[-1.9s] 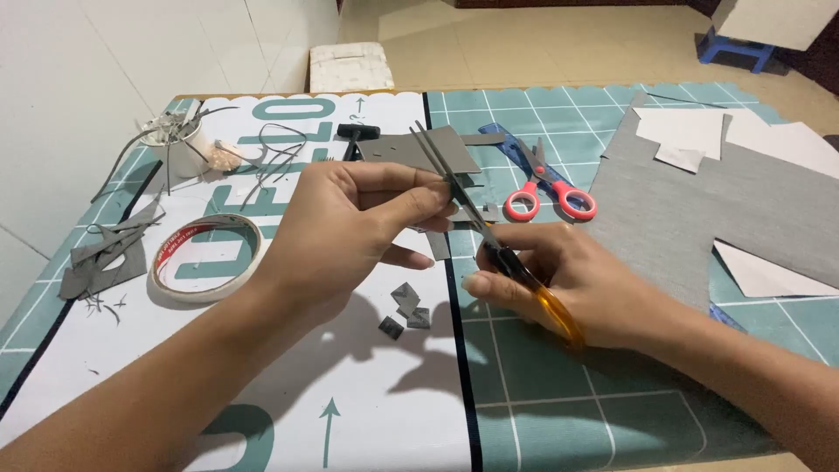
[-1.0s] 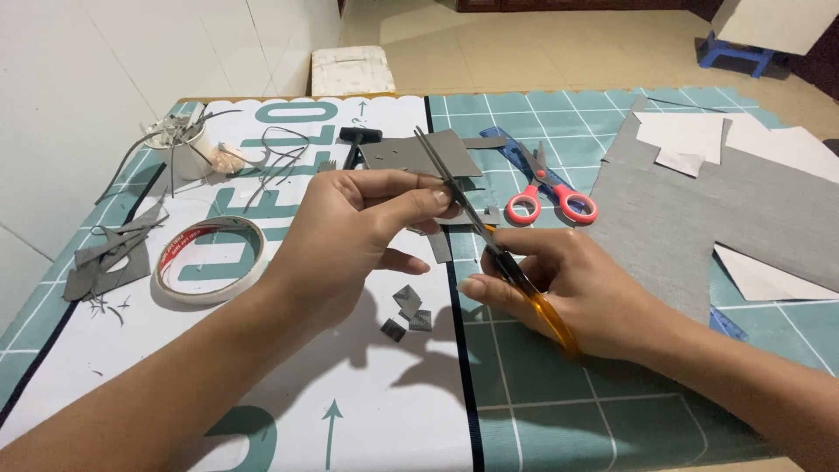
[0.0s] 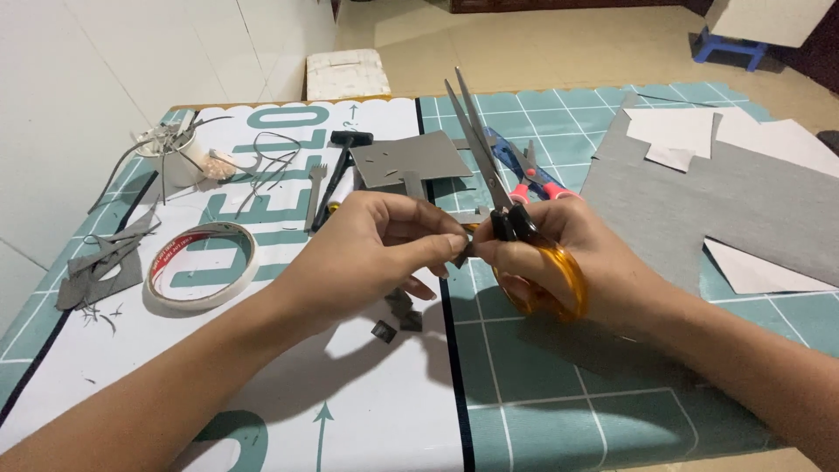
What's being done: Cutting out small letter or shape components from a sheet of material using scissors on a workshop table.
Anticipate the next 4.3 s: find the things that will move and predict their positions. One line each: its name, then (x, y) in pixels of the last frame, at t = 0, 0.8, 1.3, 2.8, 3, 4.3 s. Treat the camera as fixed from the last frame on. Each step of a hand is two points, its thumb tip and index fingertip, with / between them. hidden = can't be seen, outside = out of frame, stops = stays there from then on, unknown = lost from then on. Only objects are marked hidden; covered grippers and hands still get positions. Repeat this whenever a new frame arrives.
orange-handled scissors: (509, 215) (530, 187) (518, 199) (509, 208) (509, 210) (501, 231)
small grey X-shaped cutout: (463, 249) (461, 325) (460, 379) (451, 382) stops
small dark grey square piece: hidden hidden hidden (429, 263) (421, 304) (399, 160)
left hand: (464, 244)/(471, 243) (445, 332)/(477, 318) (444, 358)/(500, 353) (431, 269)/(428, 265) (409, 305)/(421, 307) (397, 171)/(401, 140)
right hand: (480, 255)/(475, 265) (493, 211)/(491, 216) (481, 223)/(482, 240) (474, 234)/(475, 247) (472, 238)/(473, 248) (476, 277)/(452, 230)

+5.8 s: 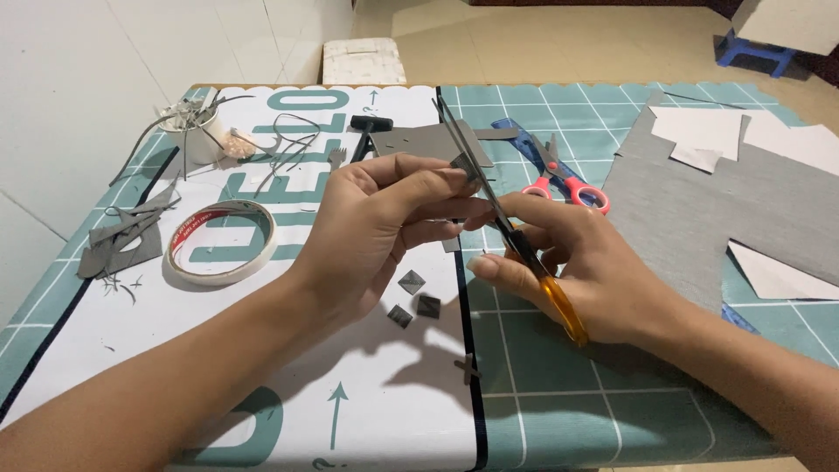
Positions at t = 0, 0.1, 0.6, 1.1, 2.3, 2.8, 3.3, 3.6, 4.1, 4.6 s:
orange-handled scissors: (513, 236) (513, 236) (511, 233) (509, 231) (513, 236) (513, 233) (514, 231) (517, 234) (519, 230) (544, 193)
small dark grey square piece: (463, 167) (463, 167) (463, 167) (461, 166) (460, 170) (461, 169) (460, 167) (457, 172) (435, 153) (484, 237)
left hand: (455, 177)/(462, 177) (454, 177)/(460, 179) (456, 175)/(460, 178) (455, 175)/(456, 178) (456, 177)/(455, 180) (456, 177)/(456, 182) (450, 175)/(451, 176) (440, 172)/(452, 162) (422, 152)/(420, 114) (480, 235)/(494, 183)
right hand: (475, 262)/(459, 234) (474, 264)/(459, 234) (474, 263)/(462, 239) (474, 264)/(464, 242) (476, 268)/(486, 257) (476, 269)/(483, 253) (477, 255)/(479, 251) (480, 257)/(479, 251) (487, 255)/(476, 241) (500, 233)/(498, 194)

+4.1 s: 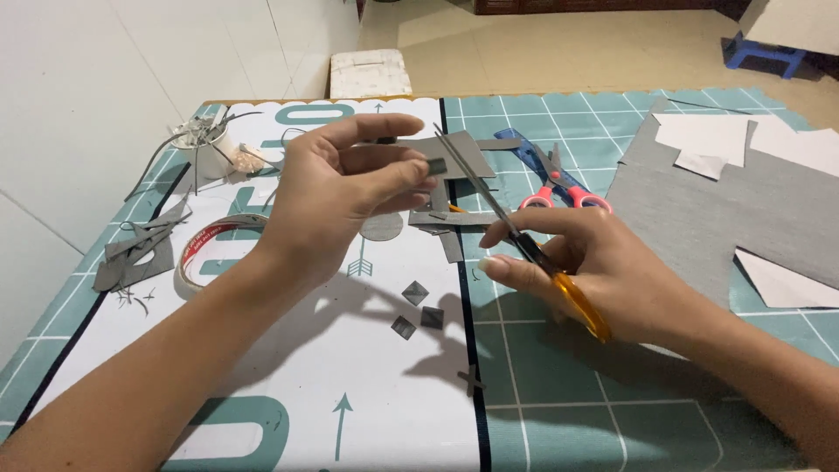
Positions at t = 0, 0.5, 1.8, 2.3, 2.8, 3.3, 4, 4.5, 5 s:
orange-handled scissors: (522, 241) (546, 204) (520, 240) stops
small dark grey square piece: (437, 167) (487, 248) (464, 187) (467, 194) (468, 194) (464, 192) (472, 198) (467, 196) (462, 192)
left hand: (424, 166)/(422, 129) (482, 247)/(495, 195) (452, 188)/(458, 190) (459, 198)/(458, 202) (460, 198)/(457, 203) (452, 194)/(452, 198) (458, 198)/(460, 205) (452, 195)/(452, 201) (450, 194)/(459, 196)
right hand: (489, 266)/(479, 252) (502, 245)/(500, 206) (483, 265)/(479, 250) (483, 271)/(461, 239) (480, 277)/(462, 238) (484, 277)/(483, 259) (481, 274)/(462, 242) (482, 279)/(473, 254) (483, 283)/(484, 266)

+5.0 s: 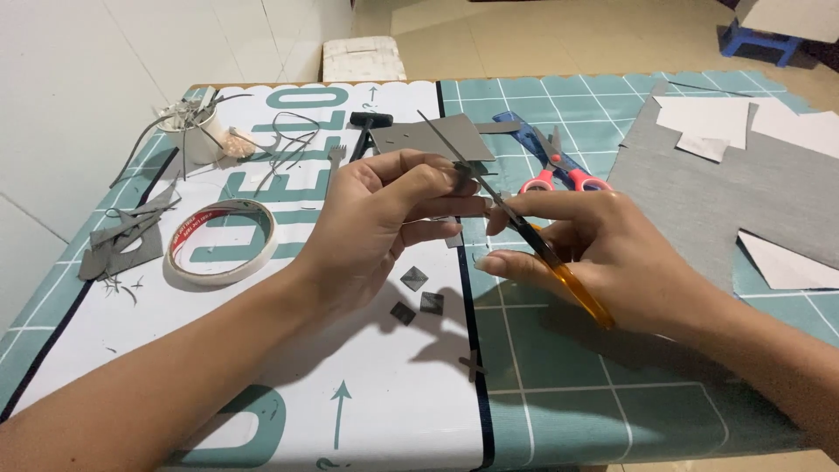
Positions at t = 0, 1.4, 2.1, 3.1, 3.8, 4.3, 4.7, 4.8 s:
small dark grey square piece: (463, 172) (463, 171) (457, 169) (458, 170) (431, 144) (441, 149) (458, 156) (462, 161)
left hand: (450, 175)/(459, 177) (453, 173)/(462, 164) (448, 173)/(427, 151) (449, 173)/(416, 148) (429, 154)/(430, 135) (441, 163)/(443, 154) (447, 168)/(454, 155) (452, 171)/(456, 161)
right hand: (485, 266)/(485, 249) (488, 263)/(473, 228) (489, 263)/(485, 237) (489, 263)/(487, 247) (490, 254)/(483, 249) (483, 258)/(476, 246) (487, 254)/(474, 230) (485, 253)/(473, 234)

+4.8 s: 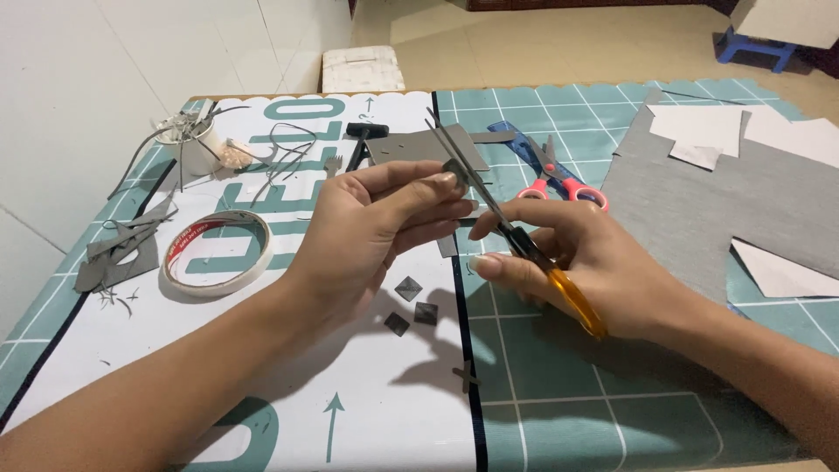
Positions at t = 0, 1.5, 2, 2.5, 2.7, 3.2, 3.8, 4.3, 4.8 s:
left hand: (445, 182)/(449, 171) (456, 190)/(458, 186) (456, 191)/(461, 189) (454, 188)/(454, 187) (455, 190)/(461, 188) (459, 194)/(468, 193) (452, 188)/(461, 186) (447, 185)/(456, 176) (436, 179)/(381, 155)

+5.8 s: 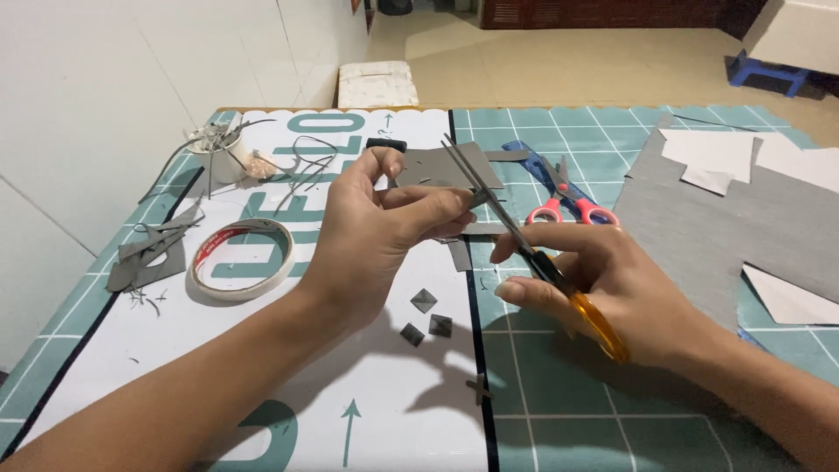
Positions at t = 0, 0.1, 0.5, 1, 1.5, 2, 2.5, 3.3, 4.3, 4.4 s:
small dark grey square piece: (480, 197) (479, 196) (478, 197) (475, 197) (473, 193) (466, 183) (484, 196) stops
left hand: (457, 198)/(396, 176) (459, 197)/(395, 179) (460, 196)/(395, 177) (456, 198)/(389, 176) (455, 179)/(420, 166) (467, 198)/(481, 196) (485, 208)/(489, 221) (482, 215)/(486, 220) (479, 208)/(481, 216) (478, 206)/(480, 212)

